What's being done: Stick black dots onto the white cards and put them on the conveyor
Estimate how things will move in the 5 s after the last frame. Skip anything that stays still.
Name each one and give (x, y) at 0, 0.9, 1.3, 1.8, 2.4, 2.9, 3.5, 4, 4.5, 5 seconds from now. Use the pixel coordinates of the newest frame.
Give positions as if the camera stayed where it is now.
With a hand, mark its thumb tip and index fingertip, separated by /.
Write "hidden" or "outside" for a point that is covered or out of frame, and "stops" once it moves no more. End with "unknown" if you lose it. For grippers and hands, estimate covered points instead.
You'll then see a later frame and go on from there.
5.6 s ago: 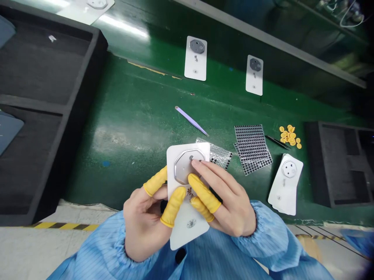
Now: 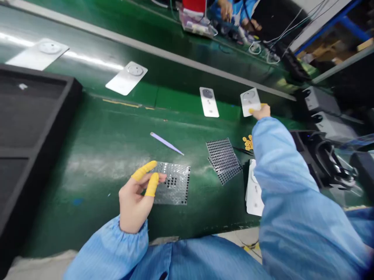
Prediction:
white card with round grey plate: (251, 102) (149, 205) (155, 206) (82, 204) (132, 213) (145, 213) (145, 199) (152, 200) (76, 207) (135, 219)
clear sheet with black dot stickers: (171, 184) (158, 194) (162, 192) (164, 188) (170, 175) (170, 175) (158, 193) (166, 191) (154, 190) (130, 189)
left hand: (159, 176)/(154, 163) (161, 203)/(162, 192) (161, 202)/(166, 189) (109, 206)/(93, 188) (156, 217)/(135, 185) (161, 214)/(155, 189) (157, 201)/(157, 187) (158, 199)/(166, 187) (102, 207)/(67, 189) (156, 222)/(141, 190)
right hand: (245, 105)/(247, 106) (163, 216)/(155, 205) (171, 199)/(160, 195) (172, 190)/(166, 186) (161, 210)/(153, 201) (164, 208)/(153, 192) (170, 199)/(162, 192) (169, 196)/(160, 192) (167, 190)/(160, 185) (151, 218)/(142, 201)

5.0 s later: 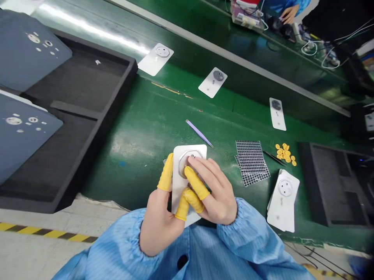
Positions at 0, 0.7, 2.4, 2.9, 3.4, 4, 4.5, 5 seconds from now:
white card with round grey plate: (189, 184) (201, 189) (282, 198) stops
white card with round grey plate: (278, 114) (278, 114) (289, 115) (245, 134) (157, 177) (190, 190) (135, 166) (188, 184)
clear sheet with black dot stickers: (169, 164) (169, 164) (169, 164) (169, 164) (190, 164) (195, 171) (191, 169) (196, 164)
left hand: (189, 198)/(181, 166) (198, 194)/(191, 165) (195, 164)/(194, 156) (216, 165)/(191, 132) (155, 176)/(158, 165) (194, 185)/(197, 177) (144, 168)/(125, 151) (189, 194)/(181, 164)
right hand: (190, 191)/(184, 175) (214, 179)/(228, 152) (293, 127)/(301, 123) (254, 142)/(253, 137) (205, 180)/(203, 171) (201, 186)/(194, 178) (198, 178)/(196, 174) (198, 193)/(191, 179)

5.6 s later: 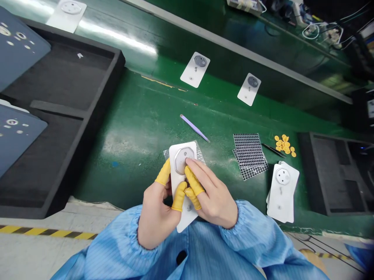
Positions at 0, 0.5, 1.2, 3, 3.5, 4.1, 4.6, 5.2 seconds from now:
white card with round grey plate: (185, 185) (181, 184) (119, 185) (188, 196) (190, 194) (191, 195) (190, 196) (188, 186)
clear sheet with black dot stickers: (198, 154) (198, 154) (185, 164) (198, 155) stops
left hand: (187, 192)/(179, 161) (186, 174)/(180, 164) (129, 168)/(90, 146) (184, 187)/(185, 172) (188, 187)/(192, 173) (189, 191)/(189, 179) (188, 191)/(191, 178) (192, 176)/(193, 168)
right hand: (194, 193)/(184, 184) (192, 177)/(198, 157) (191, 174)/(185, 166) unknown

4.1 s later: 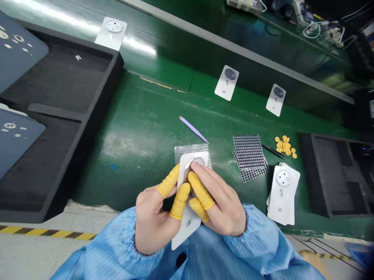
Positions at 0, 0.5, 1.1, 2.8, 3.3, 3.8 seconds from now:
white card with round grey plate: (190, 198) (189, 200) (187, 190) (203, 191) (283, 194) (283, 194)
white card with round grey plate: (276, 100) (276, 100) (276, 100) (276, 100) (276, 100) (354, 86)
left hand: (188, 195)/(187, 183) (186, 195)/(188, 182) (190, 180)/(190, 172) (205, 182)/(204, 174) unknown
right hand: (195, 202)/(188, 182) (192, 204)/(186, 180) (198, 179)/(197, 163) (211, 185)/(210, 167) (300, 151)/(307, 147) (304, 105)/(307, 105)

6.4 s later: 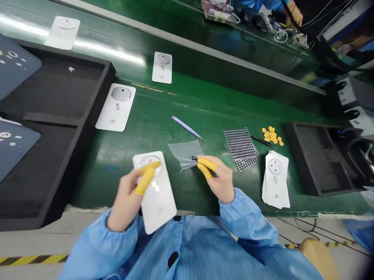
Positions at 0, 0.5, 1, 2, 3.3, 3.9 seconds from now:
white card with round grey plate: (155, 191) (177, 197) (171, 192) (171, 180) (175, 183) (175, 183)
left hand: (158, 172)/(158, 165) (183, 183)/(184, 177) (168, 182)/(175, 171) (170, 187)/(166, 161) (169, 188)/(163, 161) (181, 179)/(179, 169)
right hand: (200, 167)/(195, 161) (194, 178)/(188, 173) (188, 168)/(183, 168) (182, 186)/(171, 169) (183, 195)/(173, 173) (188, 176)/(192, 157)

